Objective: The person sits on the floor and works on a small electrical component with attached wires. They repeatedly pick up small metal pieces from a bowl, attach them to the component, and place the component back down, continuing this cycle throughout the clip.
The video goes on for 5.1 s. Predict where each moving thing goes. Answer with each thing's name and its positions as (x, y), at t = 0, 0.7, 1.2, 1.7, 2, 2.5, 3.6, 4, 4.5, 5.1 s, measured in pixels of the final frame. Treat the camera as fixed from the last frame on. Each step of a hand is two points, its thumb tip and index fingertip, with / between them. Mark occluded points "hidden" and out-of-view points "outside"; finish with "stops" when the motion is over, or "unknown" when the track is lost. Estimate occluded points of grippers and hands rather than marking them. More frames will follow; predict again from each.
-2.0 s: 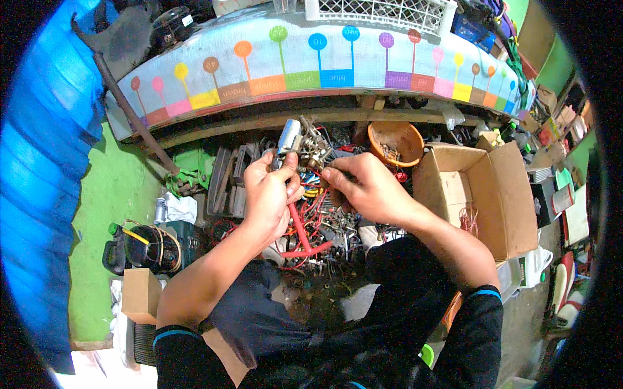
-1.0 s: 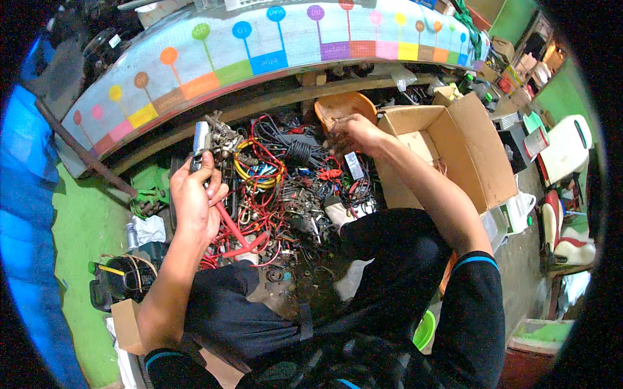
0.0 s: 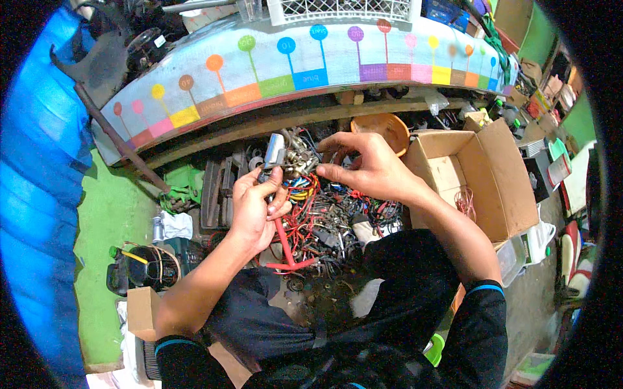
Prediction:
red T-handle socket wrench with clump of bolts: (281, 167) (287, 174) (292, 181) (295, 179) (286, 175) (266, 174) (293, 175) (295, 177) (296, 176) (306, 189)
left hand: (280, 166)/(282, 172) (282, 174)/(286, 178) (289, 179)/(290, 184) (295, 177)/(294, 187) (290, 173)/(291, 182) (267, 166)/(271, 179) (296, 182)/(297, 175) (304, 193)/(293, 177) (299, 188)/(291, 175) (306, 206)/(301, 187)
right hand: (325, 170)/(324, 151) (336, 166)/(332, 155) (381, 179)/(382, 172) (351, 148)/(352, 129) (325, 187)/(320, 168) (348, 146)/(348, 133) (323, 179)/(324, 155) (321, 174)/(329, 166) (324, 177)/(330, 172) (358, 132)/(356, 129)

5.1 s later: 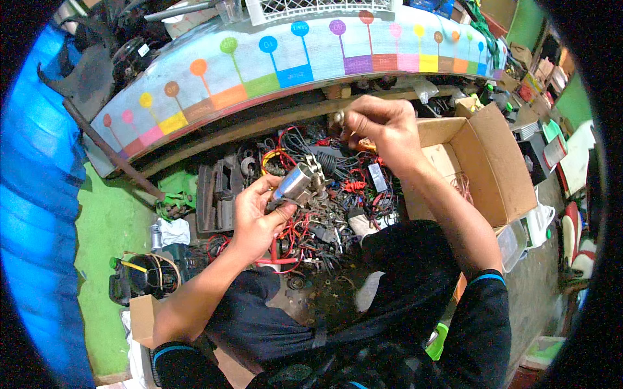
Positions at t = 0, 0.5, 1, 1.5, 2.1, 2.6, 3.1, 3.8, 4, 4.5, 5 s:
red T-handle socket wrench with clump of bolts: (294, 187) (281, 180) (279, 172) (286, 169) (308, 177) (314, 173) (312, 172) (323, 158) (331, 156) (326, 161) (323, 165)
small metal washer: (339, 118) (389, 129) hidden hidden hidden hidden hidden hidden hidden hidden hidden
left hand: (295, 204)/(288, 185) (283, 190)/(281, 177) (278, 181)/(280, 173) (292, 176)/(290, 162) (309, 181)/(305, 175) (316, 179)/(311, 171) (313, 177)/(310, 172) (318, 158)/(323, 159) (327, 154)/(332, 156) (326, 162)/(326, 162) (311, 159)/(325, 163)
right hand: (342, 125)/(340, 123) (392, 135)/(396, 128) (316, 175)/(308, 146) (312, 171)/(317, 150) (328, 172)/(329, 166) (331, 170)/(333, 164) (368, 162)/(366, 154) (353, 159)/(352, 154) (345, 160)/(346, 146) (346, 163)/(345, 154) (367, 163)/(364, 163)

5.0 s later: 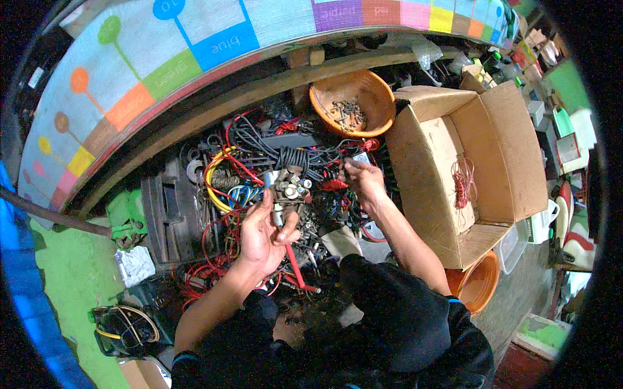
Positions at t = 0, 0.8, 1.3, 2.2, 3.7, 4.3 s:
red T-handle socket wrench with clump of bolts: (283, 196) (282, 209) (293, 207) (279, 206) (288, 215) (264, 210)
long steel bolt: hidden hidden (322, 194) (357, 140) hidden hidden
left hand: (263, 189)/(286, 191) (262, 196)/(299, 213) (278, 204)/(307, 223) (265, 202)/(281, 202) (294, 228)/(280, 207) (259, 217)/(263, 201)
right hand: (349, 160)/(345, 158) (302, 208)/(294, 187) (327, 191)/(327, 182) (352, 141)/(355, 136) (310, 212)/(317, 204) (324, 185)/(316, 175)

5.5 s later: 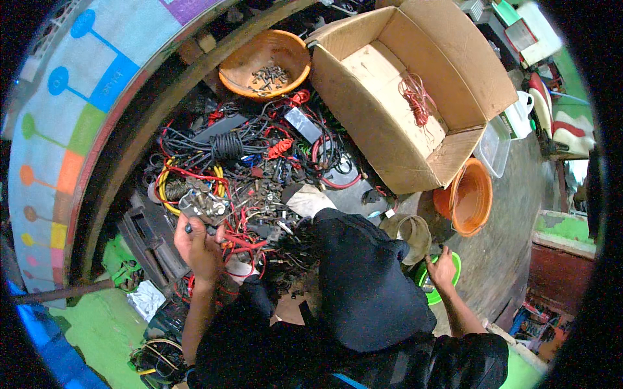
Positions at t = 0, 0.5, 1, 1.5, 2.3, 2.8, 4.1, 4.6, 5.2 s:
red T-handle socket wrench with clump of bolts: (204, 209) (199, 215) (200, 218) (219, 213) (219, 213) (215, 220) (225, 233) (235, 226) (249, 236)
small grey-green pot: (407, 238) (394, 214) (360, 177) (355, 171) (356, 177) (366, 181) (361, 179) (366, 185) (366, 185)
left hand: (193, 217)/(199, 204) (188, 224)/(192, 210) (193, 221)/(197, 211) (212, 219)/(217, 207) (209, 224)/(208, 210) (205, 228)/(207, 215) (216, 235)/(218, 223) (224, 232)/(225, 222) (236, 238)/(242, 225)
right hand: (428, 254)/(443, 248) (414, 219)/(418, 221) (381, 173)/(382, 174) (374, 160)/(378, 161) (376, 184)/(377, 161) (393, 187)/(394, 172) (381, 176)/(385, 165) (390, 174)/(394, 165) (291, 212)/(284, 204)

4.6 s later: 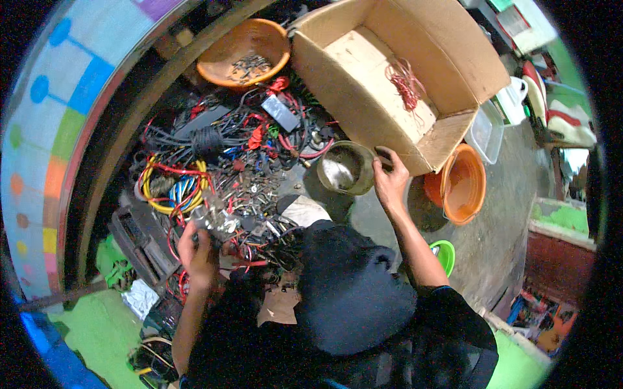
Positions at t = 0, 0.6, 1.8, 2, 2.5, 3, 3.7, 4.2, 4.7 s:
red T-handle socket wrench with clump of bolts: (214, 220) (227, 229) (233, 241) (237, 242) (229, 244) (225, 243) (233, 240) (222, 241) (233, 245)
small silver nut: hidden hidden hidden hidden (309, 171) (302, 183) (351, 173) hidden hidden
left hand: (203, 227)/(204, 216) (213, 232)/(220, 218) (233, 248)/(235, 231) (235, 250)/(238, 231) (231, 250)/(232, 236) (218, 253)/(220, 237) (231, 249)/(232, 237) (223, 250)/(221, 232) (231, 256)/(232, 234)
right hand: (376, 159)/(380, 150) (267, 203)/(260, 195) (268, 245)/(251, 235) (269, 244)/(261, 236) (293, 186)/(288, 188) (311, 178)/(297, 169) (350, 174)/(350, 164) (268, 135)/(264, 116) (263, 268)/(243, 251)

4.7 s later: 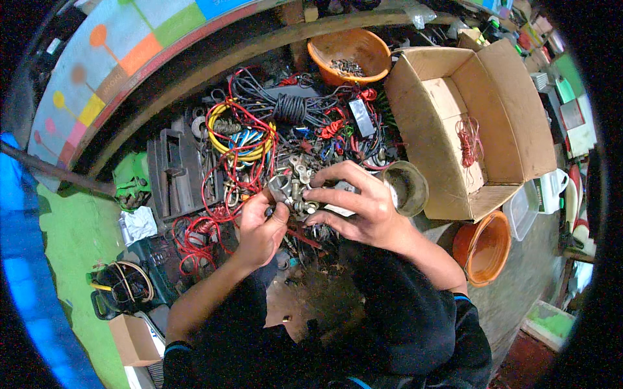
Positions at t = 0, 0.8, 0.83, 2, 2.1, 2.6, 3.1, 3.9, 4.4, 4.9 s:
red T-handle socket wrench with clump of bolts: (291, 193) (290, 193) (286, 193) (290, 202) (287, 199) (284, 195) (289, 194) (271, 197) (271, 197) (235, 190)
silver bolt: hidden hidden hidden (366, 165) (367, 163) (378, 183) hidden hidden hidden hidden
left hand: (285, 201)/(294, 183) (284, 203)/(292, 191) (282, 203)/(289, 192) (290, 211)/(286, 189) (287, 210)/(284, 189) (283, 205)/(283, 188) (283, 203)/(288, 189) (270, 202)/(268, 186) (271, 205)/(273, 189) (233, 202)/(235, 193)
right hand: (316, 222)/(312, 191) (333, 206)/(341, 187) (337, 201)/(342, 182) (375, 162)/(364, 154) (373, 165)/(364, 149) (378, 190)/(381, 179) (354, 153)/(350, 141) (376, 175)/(382, 157) (354, 173)/(353, 154) (267, 158)/(262, 147)

